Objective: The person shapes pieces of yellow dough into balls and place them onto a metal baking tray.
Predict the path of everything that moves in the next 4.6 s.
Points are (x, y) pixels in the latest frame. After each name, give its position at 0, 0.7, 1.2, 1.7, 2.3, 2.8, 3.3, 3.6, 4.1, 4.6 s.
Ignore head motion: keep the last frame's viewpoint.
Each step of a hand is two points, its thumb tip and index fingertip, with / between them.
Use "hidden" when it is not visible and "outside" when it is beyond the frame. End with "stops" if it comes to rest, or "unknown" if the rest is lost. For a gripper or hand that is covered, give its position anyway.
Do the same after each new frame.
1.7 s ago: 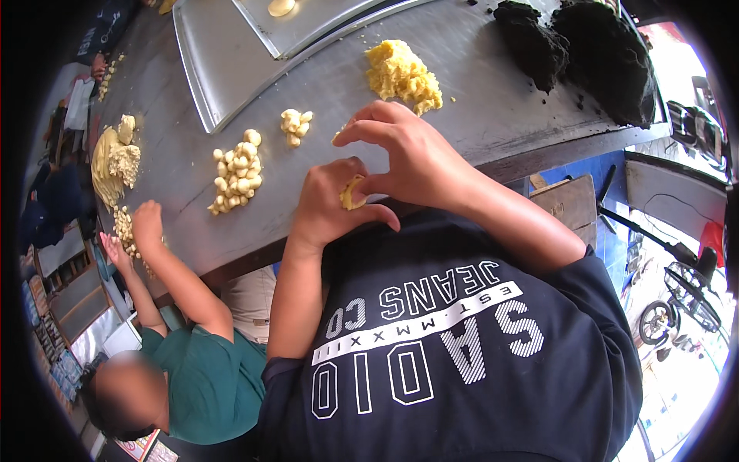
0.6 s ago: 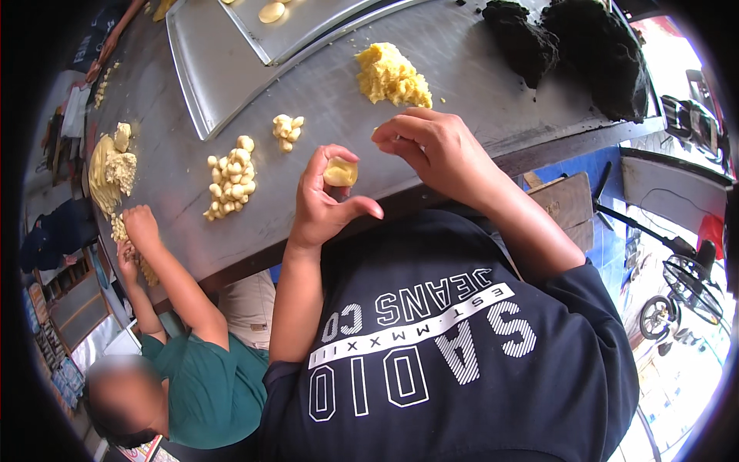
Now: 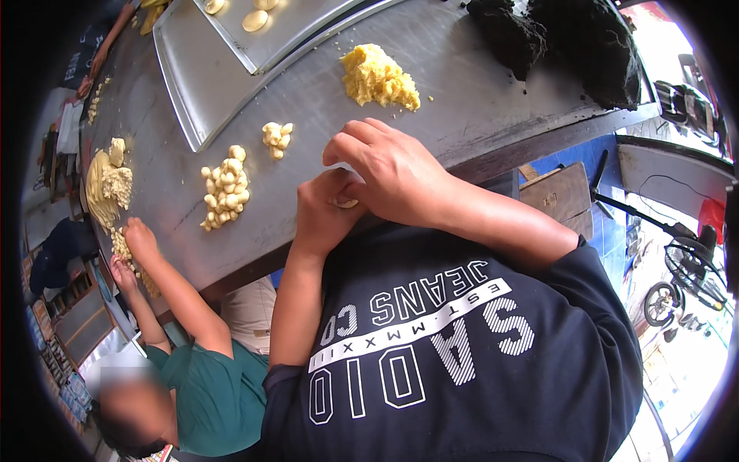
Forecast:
pale yellow dough ball: (345, 200) (309, 186) (330, 170) (333, 176) (329, 174) (337, 176) (310, 154) hidden hidden hidden
pale yellow dough ball: hidden hidden hidden hidden hidden hidden hidden hidden (256, 136) (315, 176)
small lump of yellow filling: hidden hidden hidden hidden (409, 120) (385, 126) (373, 125) (370, 156) (379, 136) (387, 116)
left hand: (390, 205)/(351, 194) (323, 177)/(324, 197) (336, 169)/(336, 144) (334, 180)/(327, 146) (335, 187)/(323, 167) (340, 136)/(326, 140) (317, 168)/(305, 151) (280, 135)/(262, 140) (248, 140)/(243, 135) (318, 176)/(306, 154)
right hand: (347, 188)/(341, 157) (393, 128)/(378, 119) (393, 149)/(378, 144) (391, 136)/(379, 130) (423, 137)/(411, 128) (396, 147)/(388, 138) (390, 131)/(389, 125) (373, 169)/(380, 159) (364, 187)/(360, 182) (400, 130)/(391, 113)

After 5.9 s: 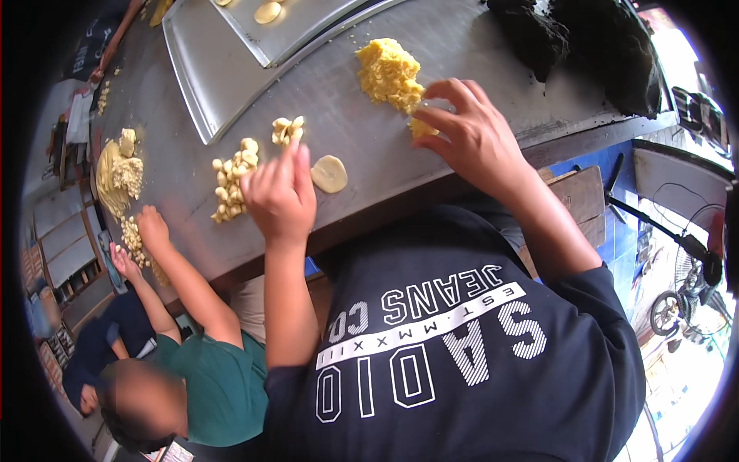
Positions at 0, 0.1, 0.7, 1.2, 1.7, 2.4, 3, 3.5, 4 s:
pale yellow dough ball: (329, 174) (330, 175) (332, 149) (350, 183) (334, 167) (352, 181) (331, 171) (327, 174) (346, 157)
small lump of yellow filling: (423, 127) (419, 127) (340, 149) hidden hidden hidden hidden hidden hidden
left hand: (307, 148)/(301, 141) (317, 170)/(306, 162) (324, 158)/(307, 129) (393, 202)/(357, 172) (334, 157)/(347, 165) (399, 188)/(367, 168) (368, 181)/(344, 178) (338, 164)/(342, 178) (344, 157)/(341, 128)
right hand: (421, 135)/(415, 118) (423, 142)/(416, 125) (360, 167)/(346, 154) (368, 187)/(343, 162) (427, 116)/(423, 107) (373, 179)/(368, 164) (413, 79)/(400, 79) (395, 116)/(385, 106) (420, 115)/(404, 110)

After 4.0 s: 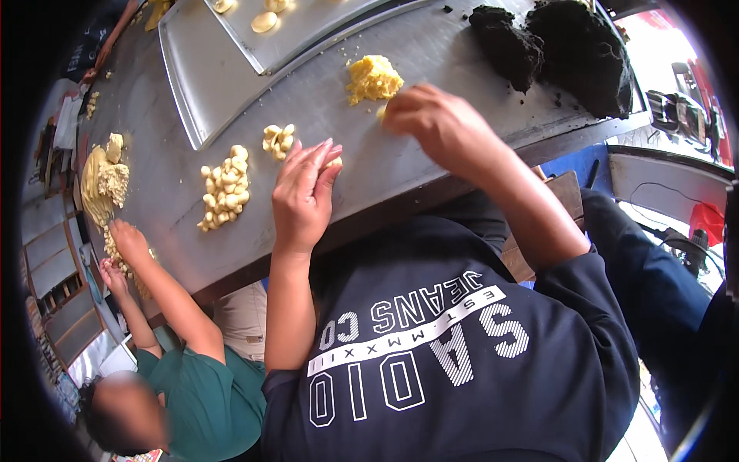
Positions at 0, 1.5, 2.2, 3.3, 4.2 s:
pale yellow dough ball: (335, 163) hidden (326, 168) (325, 175) (327, 178)
left hand: (332, 164)/(331, 136) (333, 140)/(318, 147) (347, 184)/(308, 141) (329, 175)/(321, 130) (326, 180)/(313, 158)
right hand: (405, 124)/(389, 120) (405, 143)/(392, 138) (408, 144)/(393, 129) stops

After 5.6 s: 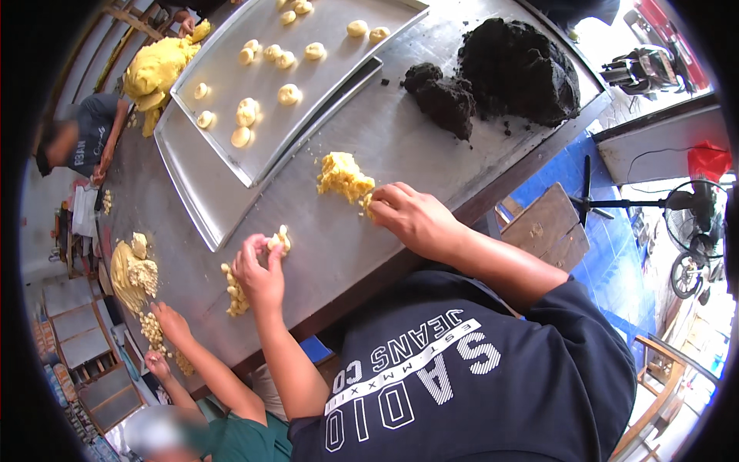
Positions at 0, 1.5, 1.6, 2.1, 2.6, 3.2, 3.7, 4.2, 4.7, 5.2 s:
pale yellow dough ball: (274, 244) (312, 261) (314, 264) (316, 265) (319, 266) (324, 244) (328, 267) (320, 260) (318, 266) (340, 279)
small lump of yellow filling: (368, 206) hidden (371, 216) (373, 210) (373, 213) (329, 248) hidden hidden hidden hidden
left hand: (271, 245)/(262, 237) (315, 264)/(307, 251) (321, 269)/(314, 257) (336, 201)/(329, 211) (296, 242)/(293, 239) (312, 257)/(301, 239) (355, 257)/(330, 252) (351, 265)/(332, 252) (309, 263)/(325, 256) (379, 284)/(348, 273)
right hand: (379, 227)/(373, 216) (370, 227)/(364, 215) (373, 225)/(368, 211) (375, 216)/(374, 209) (374, 217)/(368, 208) (342, 257)/(336, 249) (348, 280)/(334, 273) (348, 243)/(333, 224) (363, 220)/(355, 209) (349, 272)/(327, 240)

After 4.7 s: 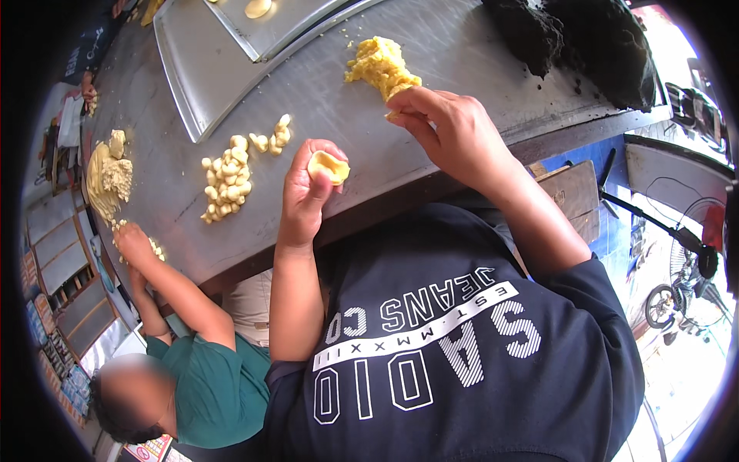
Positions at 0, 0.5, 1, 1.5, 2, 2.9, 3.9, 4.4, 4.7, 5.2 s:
pale yellow dough ball: (328, 169) (353, 190) (338, 179) (323, 168) (340, 161) (330, 172) (279, 56) hidden hidden hidden
small lump of yellow filling: hidden hidden hidden hidden (396, 112) (406, 118) (404, 119) (406, 105) (409, 109) (413, 117)
left hand: (320, 162)/(341, 157) (399, 206)/(364, 185) (380, 177)/(360, 176) (343, 158)/(343, 171) (341, 161)/(331, 118) (338, 177)/(321, 150) (287, 135)/(282, 116) (308, 160)/(303, 150) (328, 179)/(319, 162) (375, 112)/(354, 125)
right hand: (400, 123)/(394, 107) (369, 183)/(351, 136) (400, 99)/(395, 94) (392, 109)/(378, 96) (407, 123)/(399, 115) (409, 138)/(402, 129) (409, 136)/(405, 119) (413, 124)/(413, 110) (401, 131)/(404, 121) (423, 128)/(418, 117)

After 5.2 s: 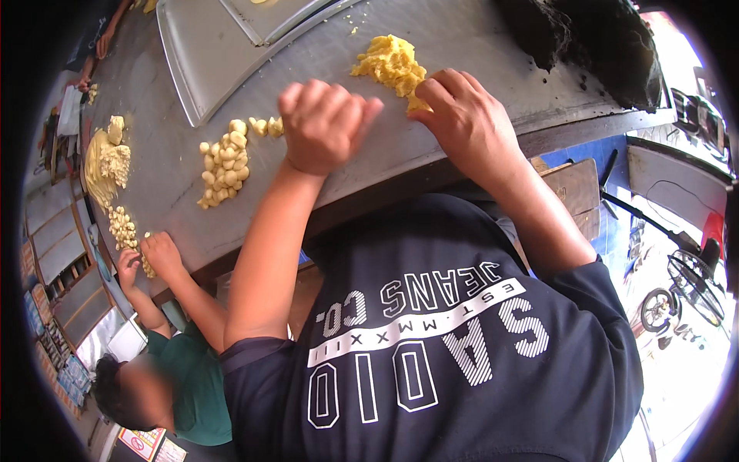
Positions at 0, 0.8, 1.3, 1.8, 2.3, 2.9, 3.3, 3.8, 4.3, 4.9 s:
pale yellow dough ball: hidden (319, 163) (322, 140) (331, 158) (352, 185) (331, 159) (331, 159) (343, 172) (340, 162) (336, 150)
small lump of yellow filling: (417, 104) (399, 124) (332, 140) hidden hidden hidden hidden hidden hidden hidden
left hand: (378, 97)/(356, 110) (308, 161)/(302, 160) (325, 149)/(318, 125) (364, 153)/(338, 145) (383, 186)/(358, 166) (325, 149)/(344, 149) (358, 158)/(345, 150) (381, 174)/(357, 162) (329, 154)/(333, 168) (336, 146)/(331, 108)
right hand: (427, 115)/(422, 105) (408, 136)/(403, 118) (350, 161)/(337, 148) (361, 180)/(340, 168) (354, 163)/(321, 132) (391, 128)/(387, 121) (375, 141)/(373, 134) (382, 118)/(371, 89) (405, 107)/(404, 102) (408, 98)/(399, 86)

